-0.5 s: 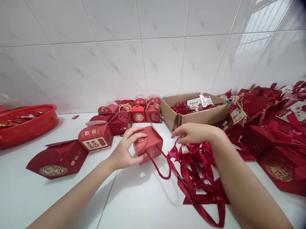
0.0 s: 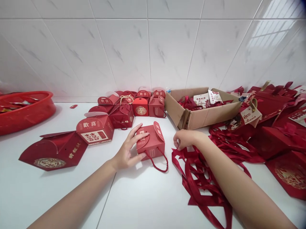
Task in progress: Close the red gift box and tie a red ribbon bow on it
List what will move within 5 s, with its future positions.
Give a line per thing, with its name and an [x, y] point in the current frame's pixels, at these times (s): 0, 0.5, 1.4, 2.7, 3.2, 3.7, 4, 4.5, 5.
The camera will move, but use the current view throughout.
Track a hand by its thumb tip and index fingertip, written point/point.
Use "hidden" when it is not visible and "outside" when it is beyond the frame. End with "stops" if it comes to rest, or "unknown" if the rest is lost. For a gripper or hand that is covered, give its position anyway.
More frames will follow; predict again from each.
red satin ribbon: [176, 153] [174, 147] [174, 142] [166, 141] [169, 138] [170, 137] [170, 136] [169, 136] [163, 129]
left hand: [145, 153]/[148, 135] [147, 157]/[151, 137] [174, 110]/[170, 118] [159, 118]/[159, 123] [153, 119]/[152, 122] [152, 129]/[154, 130] [155, 131]/[155, 132] [158, 132]/[156, 135] [159, 114]/[157, 121]
right hand: [180, 151]/[178, 148] [176, 143]/[174, 143] [171, 111]/[175, 107] [161, 118]/[161, 114] [163, 118]/[162, 123] [163, 126]/[164, 130] [169, 124]/[169, 127] [162, 126]/[163, 131] [161, 114]/[156, 123]

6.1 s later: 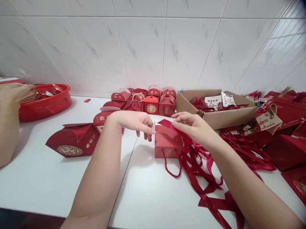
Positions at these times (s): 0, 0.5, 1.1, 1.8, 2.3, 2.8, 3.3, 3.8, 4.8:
red gift box with cord handle: [169, 142] [169, 144] [169, 143] [169, 144] [169, 143] [169, 143] [169, 143] [169, 143] [173, 151]
red satin ribbon: [176, 130] [173, 134] [173, 133] [171, 134] [160, 127] [152, 116] [158, 128] [166, 129] [172, 138]
left hand: [157, 135]/[151, 138] [157, 134]/[149, 136] [157, 134]/[148, 135] [158, 128]/[154, 132] [146, 88]/[145, 92] [110, 60]/[117, 49] [90, 49]/[86, 53] [103, 57]/[105, 51] [110, 67]/[101, 42]
right hand: [173, 123]/[176, 129] [170, 128]/[173, 134] [170, 127]/[173, 133] [168, 130]/[169, 136] [193, 138]/[186, 128] [185, 135]/[180, 137] [201, 118]/[198, 120] [218, 99]/[212, 92] [239, 94]/[235, 92]

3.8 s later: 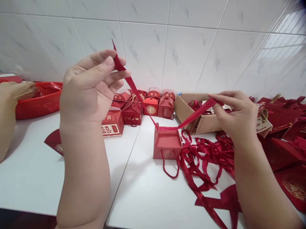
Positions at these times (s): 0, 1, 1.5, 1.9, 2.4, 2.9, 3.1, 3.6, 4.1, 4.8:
red gift box with cord handle: [167, 144] [172, 150] [170, 154] [171, 157] [171, 161] [171, 161] [171, 161] [171, 161] [171, 161] [170, 154]
red satin ribbon: [166, 129] [172, 137] [173, 141] [175, 142] [177, 146] [183, 101] [188, 97] [184, 108] [183, 114] [170, 140]
left hand: [112, 61]/[115, 56] [119, 70]/[113, 48] [124, 69]/[112, 50] [134, 64]/[123, 53] [169, 62]/[159, 50] [210, 73]/[202, 63] [210, 74]/[195, 51] [193, 95]/[188, 106] [187, 109]/[189, 106] [114, 128]/[119, 124]
right hand: [214, 103]/[209, 96] [233, 98]/[229, 96] [228, 100]/[227, 99] [227, 92]/[225, 94] [232, 75]/[227, 84] [205, 73]/[200, 79] [217, 60]/[206, 77] [204, 105]/[194, 111] [196, 112]/[185, 114] [240, 148]/[236, 151]

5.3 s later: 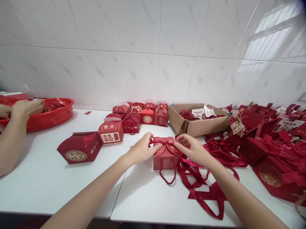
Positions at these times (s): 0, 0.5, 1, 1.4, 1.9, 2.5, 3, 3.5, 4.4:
red satin ribbon: [165, 144] [166, 146] [166, 146] [166, 145] [170, 146] [174, 142] [168, 141] [164, 140] [166, 142]
left hand: [160, 143]/[154, 142] [162, 146]/[150, 147] [152, 140]/[149, 154] [150, 136]/[147, 152] [160, 141]/[158, 141] [170, 140]/[171, 141] [156, 140]/[154, 141] [169, 133]/[168, 136] [163, 143]/[160, 143]
right hand: [177, 143]/[179, 142] [171, 142]/[181, 148] [182, 150]/[193, 157] [180, 143]/[189, 149] [184, 142]/[186, 148] [179, 145]/[176, 139] [170, 143]/[169, 144] [165, 149]/[167, 154] [167, 143]/[164, 143]

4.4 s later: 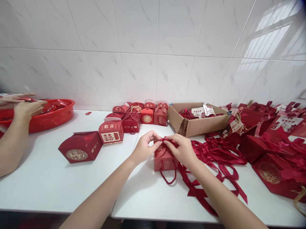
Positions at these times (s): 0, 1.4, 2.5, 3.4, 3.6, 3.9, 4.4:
red satin ribbon: [165, 140] [168, 146] [167, 149] stops
left hand: [162, 141]/[159, 141] [164, 146]/[169, 145] [160, 147]/[166, 146] [163, 148]/[168, 145] [164, 147]/[168, 144] [165, 146]/[166, 146] [163, 144]/[164, 143]
right hand: [166, 141]/[163, 141] [172, 135]/[167, 144] [171, 146]/[167, 142] [171, 145]/[171, 146] [171, 145]/[171, 146] [171, 145]/[170, 147] [174, 143]/[169, 143]

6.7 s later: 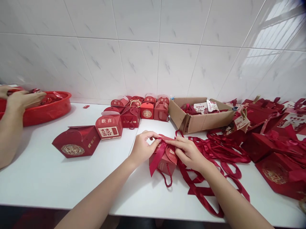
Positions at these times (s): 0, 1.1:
right hand: [178, 148]/[165, 142] [179, 154]/[164, 140]

